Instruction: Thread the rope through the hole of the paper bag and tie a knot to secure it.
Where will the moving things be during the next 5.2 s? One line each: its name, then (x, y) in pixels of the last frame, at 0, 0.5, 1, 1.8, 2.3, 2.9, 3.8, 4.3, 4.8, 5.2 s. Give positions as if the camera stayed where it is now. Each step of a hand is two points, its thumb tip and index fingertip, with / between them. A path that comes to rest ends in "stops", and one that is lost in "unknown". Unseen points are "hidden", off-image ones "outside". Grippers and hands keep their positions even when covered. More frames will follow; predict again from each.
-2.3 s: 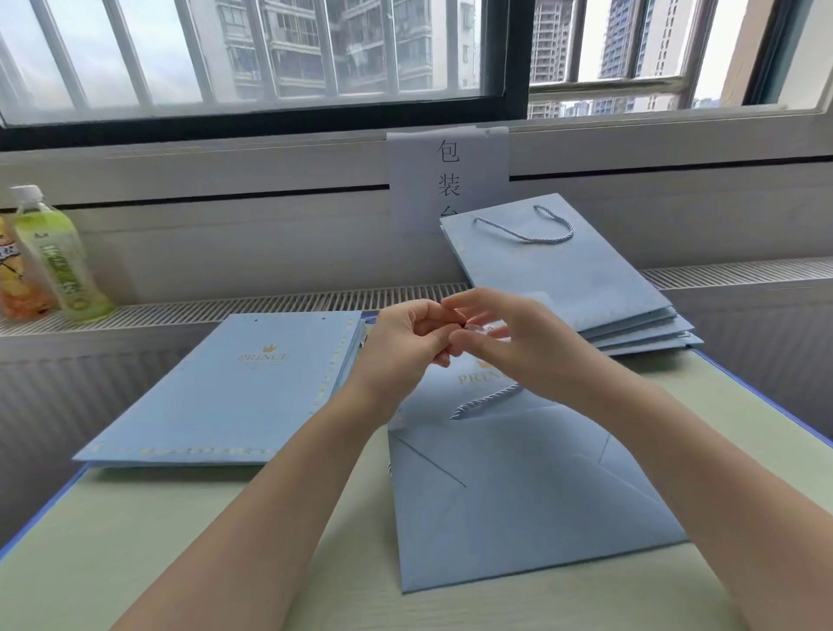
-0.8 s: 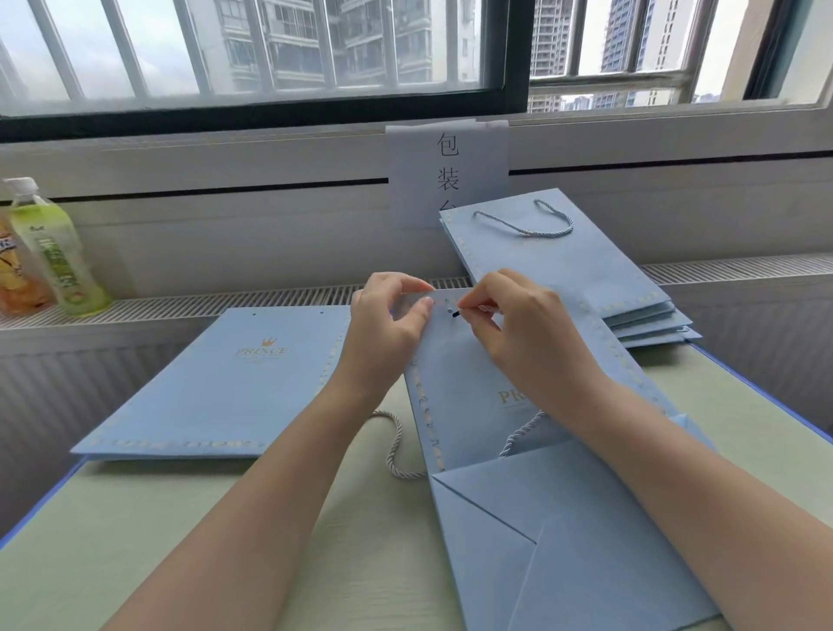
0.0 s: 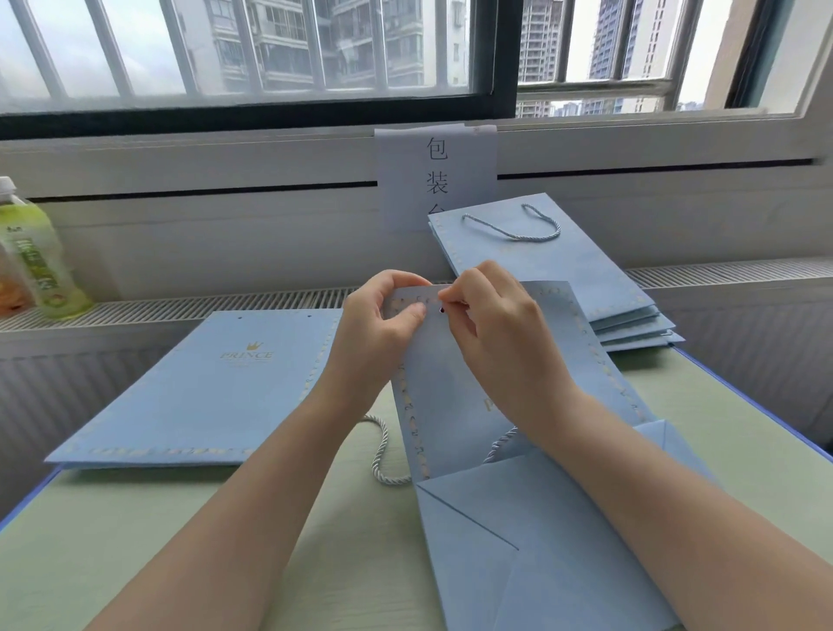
light blue paper bag: (534, 449) (532, 452) (526, 459) (528, 466) (528, 464) (522, 465) stops
twisted silver-blue rope with black tips: (502, 442) (499, 446) (501, 447) (506, 451) (503, 452) (510, 450) (512, 450) (477, 340) (465, 282) (444, 286)
left hand: (429, 304)/(434, 288) (435, 306)/(428, 292) (421, 295)/(419, 303) (414, 305)/(423, 313) (414, 304)/(424, 311) (373, 259)/(415, 309) (378, 256)/(397, 326) (402, 333)/(376, 350) (425, 293)/(432, 319) (362, 265)/(387, 318)
right hand: (457, 298)/(454, 302) (449, 301)/(453, 302) (434, 313)/(432, 313) (436, 317)/(432, 317) (437, 319)/(432, 321) (424, 318)/(431, 278) (418, 329)/(427, 320) (471, 273)/(465, 281) (492, 274)/(485, 277) (513, 270)/(521, 299)

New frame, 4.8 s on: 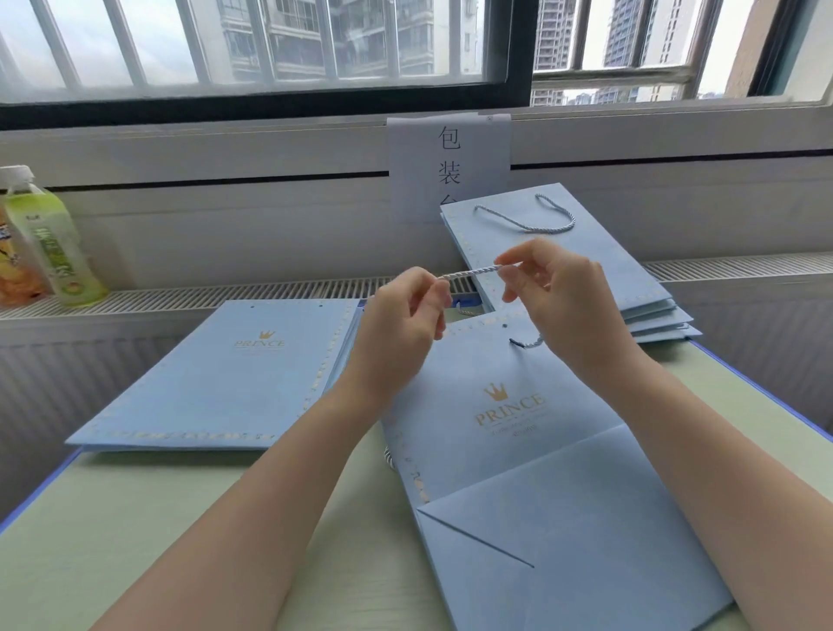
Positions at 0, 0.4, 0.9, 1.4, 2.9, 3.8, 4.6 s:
light blue paper bag: (536, 458) (536, 458) (535, 475) (533, 502) (521, 506) (526, 513) (525, 513)
twisted silver-blue rope with black tips: (479, 271) (458, 275) (491, 320) (495, 399) (463, 391) (467, 401) (471, 400)
left hand: (439, 281)/(446, 308) (376, 253)/(400, 307) (456, 318)/(431, 336) (461, 371)/(445, 370) (424, 346)/(443, 349) (438, 356)/(443, 369) (427, 368)/(434, 384)
right hand: (506, 263)/(499, 267) (528, 259)/(535, 290) (551, 267)/(518, 253) (492, 329)/(465, 336) (458, 343)/(453, 344) (455, 335)/(449, 336) (447, 335)/(447, 341)

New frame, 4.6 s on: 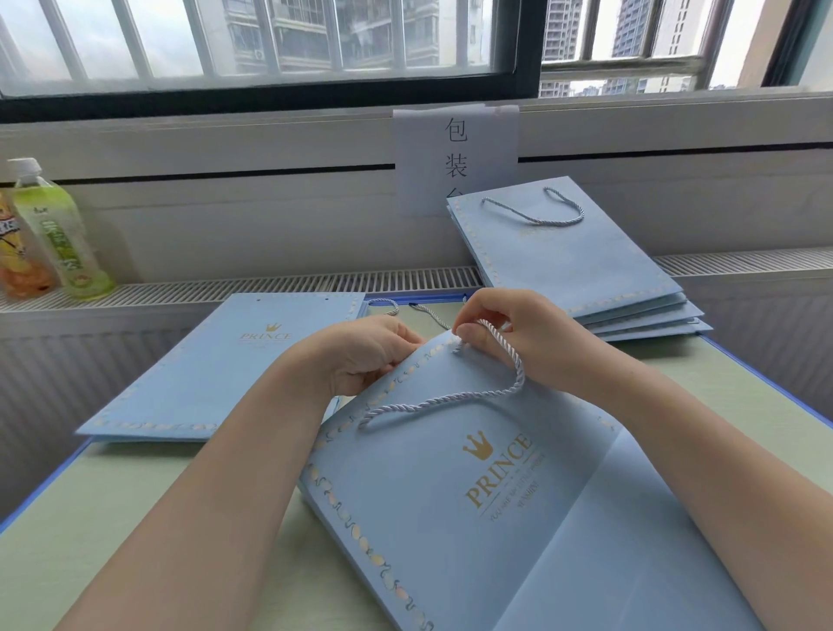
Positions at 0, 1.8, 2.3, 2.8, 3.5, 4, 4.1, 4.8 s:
light blue paper bag: (534, 507) (479, 303) (378, 265) (448, 259) (443, 215) (564, 225) (565, 235) (563, 241)
twisted silver-blue rope with black tips: (479, 394) (412, 256) hidden hidden hidden hidden hidden hidden
left hand: (434, 362)/(441, 378) (380, 258)/(383, 280) unknown

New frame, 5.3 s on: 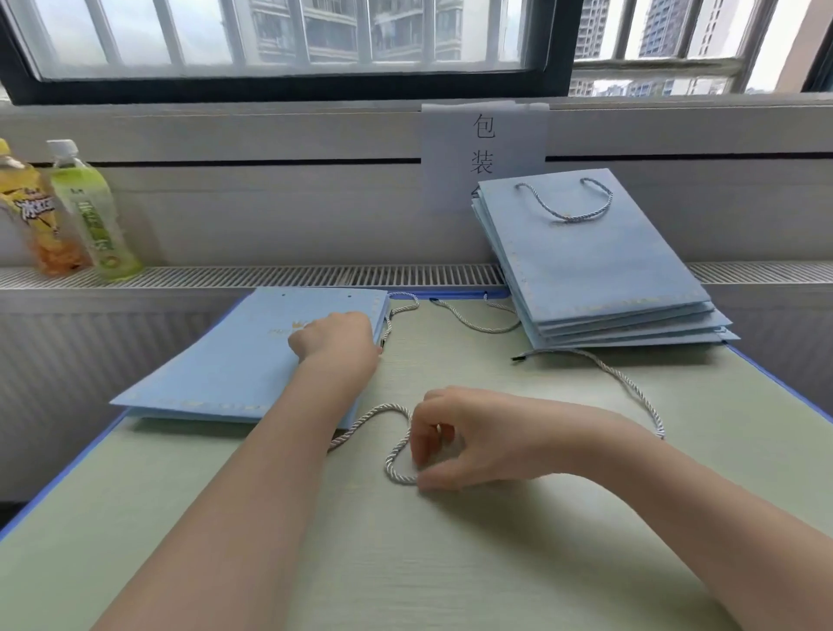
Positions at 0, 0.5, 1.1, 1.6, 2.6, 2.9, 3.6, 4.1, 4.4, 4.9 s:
light blue paper bag: (260, 354) (250, 359) (253, 359) (284, 356) (468, 356) (494, 377) (542, 441) stops
twisted silver-blue rope with black tips: (394, 453) (472, 350) (481, 360) (465, 350) (560, 272) (591, 247) (493, 307) (512, 253) (496, 267) (489, 300)
left hand: (371, 337)/(354, 336) (360, 344)/(350, 350) (351, 338)/(348, 340) (392, 292)/(390, 284) (362, 271)/(369, 279) (381, 282)/(389, 272) (465, 297)/(476, 251) (461, 274)/(469, 290) (421, 268)/(434, 277) (477, 294)/(476, 298)
right hand: (414, 478)/(413, 462) (503, 298)/(485, 301) (477, 334)/(449, 335) (460, 318)/(436, 336) (551, 279)/(542, 285) (608, 235)/(575, 221) (494, 303)/(464, 292) (591, 257)/(563, 232) (584, 271)/(557, 257) (493, 303)/(486, 309)

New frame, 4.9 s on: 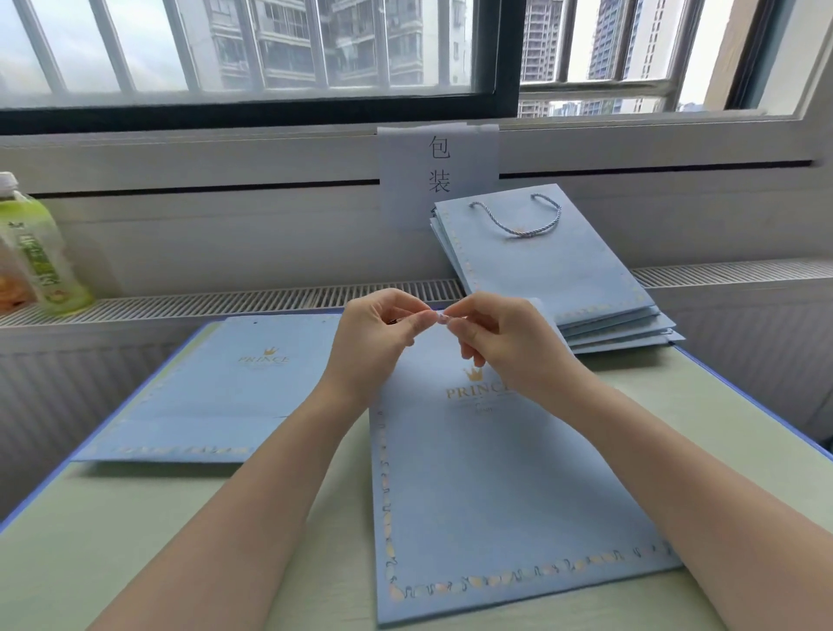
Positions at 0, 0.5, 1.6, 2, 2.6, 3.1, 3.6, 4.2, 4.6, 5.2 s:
light blue paper bag: (501, 453) (501, 454) (515, 482) (513, 481) (514, 479) (513, 480) (513, 476) (508, 478) (507, 480) (499, 504)
twisted silver-blue rope with black tips: (444, 317) (459, 345) (438, 330) (449, 325) (538, 416) (428, 330) (435, 320) (510, 417) (555, 419) (470, 296)
left hand: (434, 312)/(432, 316) (385, 327)/(380, 308) (405, 319)/(431, 315) (407, 304)/(439, 282) (407, 293)/(446, 279) (419, 274)/(430, 298) (420, 288)/(427, 296) (383, 308)/(390, 308) (409, 319)/(382, 335) (439, 294)/(418, 336)
right hand: (450, 320)/(443, 326) (480, 324)/(464, 317) (450, 322)/(454, 331) (435, 322)/(439, 325) (427, 320)/(434, 285) (423, 335)/(432, 303) (431, 320)/(432, 299) (427, 363)/(436, 356) (450, 306)/(455, 320) (478, 278)/(496, 287)

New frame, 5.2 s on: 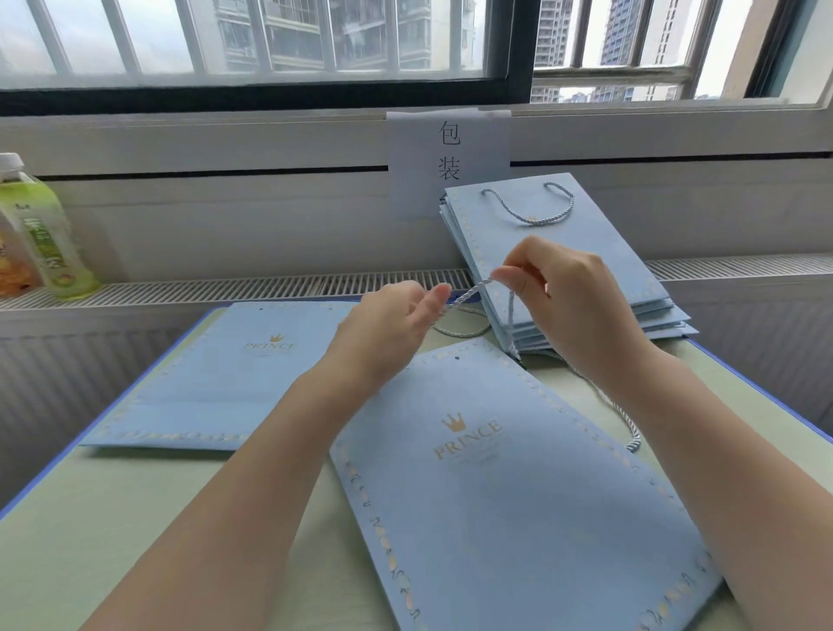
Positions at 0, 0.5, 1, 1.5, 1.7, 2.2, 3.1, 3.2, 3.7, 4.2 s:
light blue paper bag: (508, 494) (508, 494) (508, 496) (502, 496) (500, 497) (502, 501) (500, 502) (502, 503) (505, 500) (494, 438)
twisted silver-blue rope with black tips: (482, 284) (488, 392) (471, 396) (460, 399) (454, 404) (452, 420) (449, 438) (453, 437) (456, 439) (475, 333)
left hand: (450, 281)/(427, 323) (455, 268)/(468, 314) (442, 332)/(433, 339) (424, 319)/(417, 334) (416, 316)/(397, 327) (434, 311)/(437, 333) (426, 327)/(427, 342) (426, 327)/(427, 348) (425, 342)/(420, 351) (385, 274)/(380, 302)
right hand: (491, 264)/(508, 275) (528, 285)/(508, 286) (482, 329)/(460, 334) (467, 321)/(454, 322) (456, 328)/(444, 330) (451, 334)/(441, 326) (448, 346)/(430, 345) (451, 343)/(429, 346) (445, 349)/(435, 345) (494, 271)/(481, 269)

